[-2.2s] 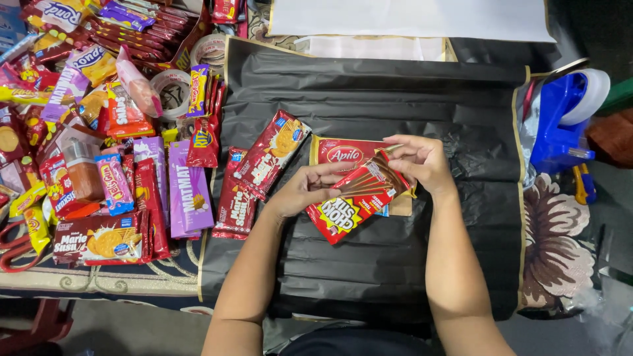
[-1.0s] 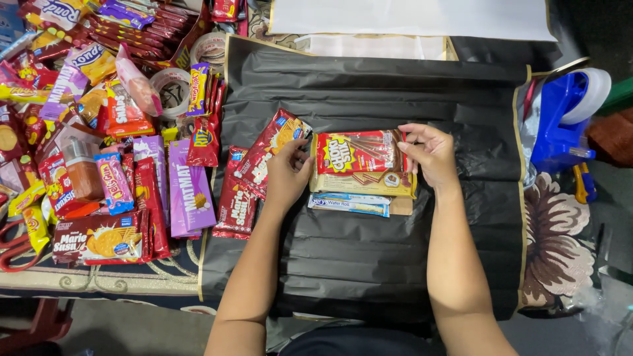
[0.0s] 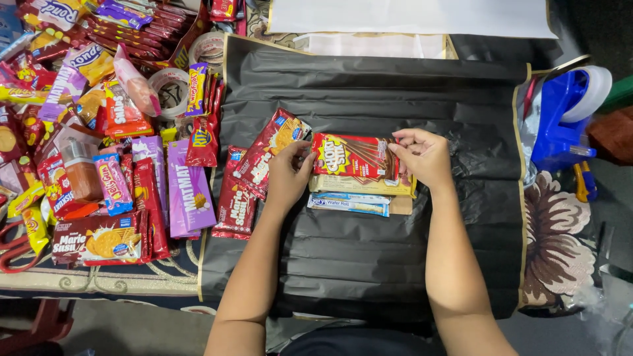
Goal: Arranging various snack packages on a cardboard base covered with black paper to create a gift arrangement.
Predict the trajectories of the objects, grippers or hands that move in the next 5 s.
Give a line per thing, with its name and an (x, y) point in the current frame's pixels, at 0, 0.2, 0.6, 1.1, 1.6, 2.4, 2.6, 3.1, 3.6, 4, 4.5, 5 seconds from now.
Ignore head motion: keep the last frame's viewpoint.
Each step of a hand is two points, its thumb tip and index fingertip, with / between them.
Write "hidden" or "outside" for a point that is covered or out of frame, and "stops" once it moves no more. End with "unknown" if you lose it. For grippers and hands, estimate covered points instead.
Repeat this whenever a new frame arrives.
red Chop Stix snack packet: (356, 156) (356, 157) (357, 157) (356, 156) (356, 156) (356, 155) (355, 155) (332, 138) stops
dark red Marie Susu biscuit packet: (270, 149) (270, 149) (270, 149) (270, 149) (270, 149) (270, 149) (270, 149) (280, 141) (291, 124) (351, 161) (349, 160) (340, 164)
left hand: (313, 155)/(310, 145) (314, 154)/(310, 144) (313, 153)/(310, 143) (313, 153)/(310, 143) (313, 153)/(311, 142) (314, 152)/(310, 143) (308, 148)/(307, 139) (303, 159)/(264, 127) (295, 149)/(264, 117) (344, 183)/(345, 148) (348, 185)/(342, 143) (295, 158)/(285, 140)
right hand: (394, 148)/(394, 135) (394, 147)/(394, 136) (394, 144)/(392, 136) (369, 181)/(375, 139) (369, 183)/(375, 138) (370, 182)/(374, 137) (369, 182)/(375, 135) (385, 152)/(393, 122) (392, 145)/(401, 122) (392, 155)/(396, 125) (383, 157)/(393, 119) (381, 158)/(387, 122)

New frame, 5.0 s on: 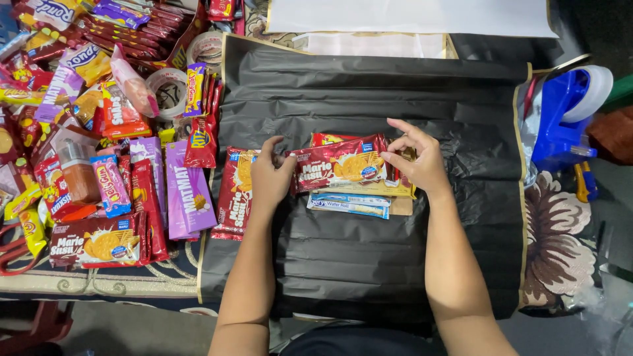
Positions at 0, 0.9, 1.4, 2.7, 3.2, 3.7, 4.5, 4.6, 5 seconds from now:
dark red Marie Susu biscuit packet: (338, 164) (354, 153) stops
left hand: (293, 159)/(283, 140) (310, 155)/(293, 130) (313, 154)/(306, 136) (310, 155)/(304, 139) (310, 156)/(304, 140) (311, 158)/(304, 141) (315, 159)/(305, 138) stops
right hand: (380, 158)/(386, 122) (400, 151)/(402, 118) (400, 154)/(400, 124) (392, 155)/(395, 133) (393, 156)/(397, 133) (393, 156)/(396, 135) (384, 165)/(390, 130) stops

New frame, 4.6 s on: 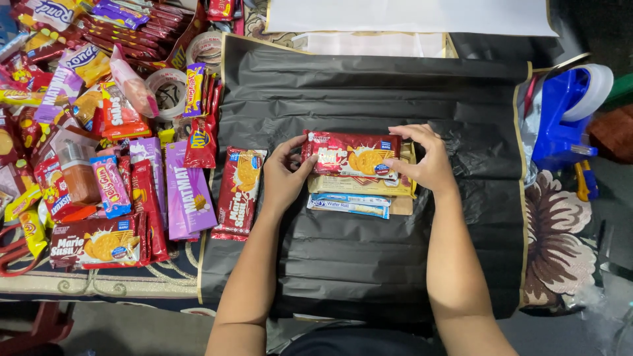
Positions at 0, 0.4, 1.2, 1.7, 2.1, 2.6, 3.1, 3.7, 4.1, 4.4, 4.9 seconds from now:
dark red Marie Susu biscuit packet: (352, 154) (350, 155) (345, 168) stops
small purple and yellow candy packet: (194, 90) (194, 90) (194, 90) (195, 76) (199, 74) (255, 105) (349, 156) (386, 187) (419, 165) (413, 167) (409, 168)
small red and yellow candy packet: hidden hidden hidden hidden hidden (226, 87) (346, 176) (370, 197) (405, 167) (400, 171) (398, 180)
left hand: (315, 159)/(305, 137) (317, 157)/(305, 136) (256, 135)/(245, 127) (220, 99)/(188, 82) (216, 95)/(192, 77) (217, 88)/(220, 81) (326, 172)/(333, 139) (343, 166)/(347, 131) (368, 175)/(366, 143) (367, 176)/(365, 147) (386, 189)/(386, 156)
right hand: (384, 164)/(390, 130) (383, 165)/(390, 130) (428, 121)/(426, 120) (426, 123)/(427, 122) (424, 124)/(425, 123) (435, 124)/(435, 122) (415, 134)/(412, 129) (389, 182)/(380, 165) (423, 156)/(420, 155) (412, 159)/(419, 153) (410, 169)/(427, 149)

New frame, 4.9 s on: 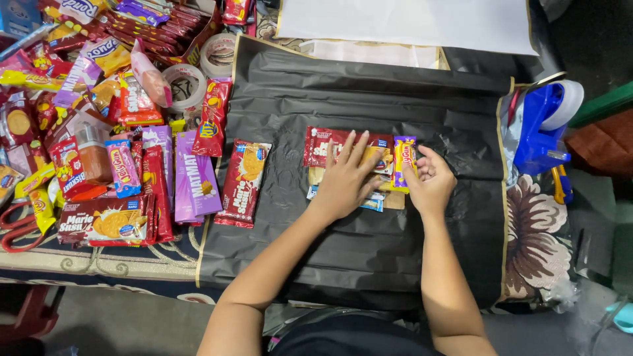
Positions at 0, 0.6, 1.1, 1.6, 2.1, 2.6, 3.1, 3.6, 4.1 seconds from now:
small purple and yellow candy packet: (404, 163) (407, 161) (434, 166) (435, 184) (426, 179) (426, 178) (424, 175) stops
small red and yellow candy packet: (394, 173) (399, 164) stops
left hand: (382, 181)/(383, 151) (393, 198)/(395, 170) (391, 197)/(395, 169) (362, 160)/(356, 126) (334, 153)/(311, 121) (337, 156)/(312, 121) (310, 145)/(307, 124) (313, 143)/(301, 119) (338, 182)/(309, 113)
right hand: (405, 166)/(421, 148) (412, 159)/(413, 157) (441, 162)/(437, 157) (415, 162)/(423, 146) (397, 169)/(411, 148) (396, 173)/(412, 146) (399, 168)/(413, 145) (400, 167)/(413, 139) (398, 166)/(411, 139)

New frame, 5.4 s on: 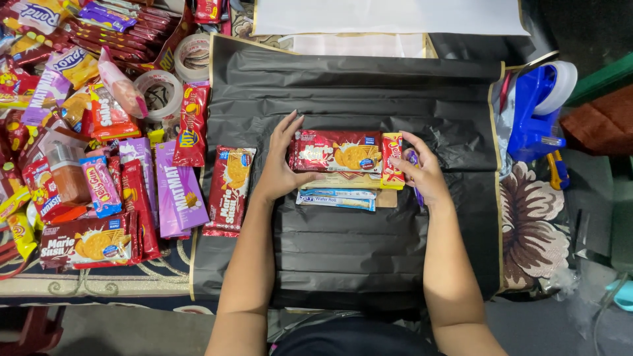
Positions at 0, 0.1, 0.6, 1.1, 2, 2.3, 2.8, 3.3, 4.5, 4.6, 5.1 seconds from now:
small purple and yellow candy packet: (412, 165) (412, 165) (412, 165) (414, 165) (417, 164) (429, 159) (399, 170) (251, 180) (179, 117) stops
left hand: (325, 181)/(302, 119) (327, 182)/(307, 122) (325, 180)/(313, 128) (324, 176)/(301, 118) (296, 143)/(291, 114) (260, 129)/(266, 115) (312, 154)/(313, 143) (241, 199)/(213, 168) (145, 231)/(86, 236) (143, 230)/(88, 235) (138, 228)/(89, 237)
right hand: (388, 161)/(399, 131) (389, 161)/(399, 132) (387, 162)/(398, 134) (390, 159)/(400, 133) (395, 155)/(404, 133) (436, 142)/(447, 125) (387, 166)/(400, 152) (246, 192)/(244, 159) (160, 195)/(165, 190) (158, 191)/(167, 187) (168, 189)/(157, 163)

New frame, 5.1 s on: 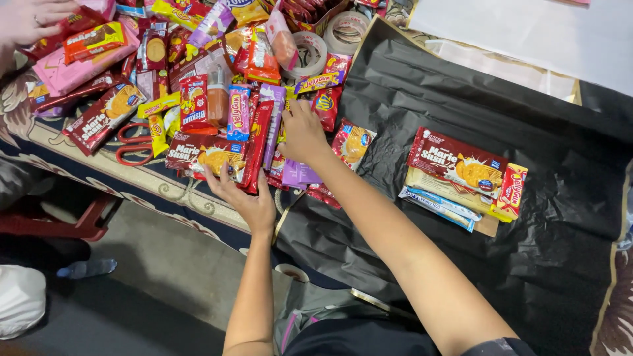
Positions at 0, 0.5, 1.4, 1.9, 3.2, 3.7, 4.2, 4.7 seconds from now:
small red and yellow candy packet: (511, 191) (511, 191) (511, 191) (511, 191) (511, 191) (511, 191) (516, 192) (528, 197)
long yellow Ahh snack bar: (288, 109) (288, 100) (412, 150) (444, 189) (448, 189) (448, 189) (447, 190) (443, 197)
left hand: (260, 169)/(225, 161) (256, 169)/(224, 163) (264, 173)/(237, 164) (404, 211)/(404, 187) (416, 209)/(415, 181) (417, 212)/(420, 181) (417, 212)/(418, 180) (421, 220)/(429, 192)
right hand: (284, 145)/(284, 117) (286, 126)/(285, 107) (416, 163)/(424, 146) (451, 199)/(456, 186) (464, 207)/(489, 186) (463, 206)/(491, 187) (508, 192)/(536, 184) (431, 212)/(443, 186)

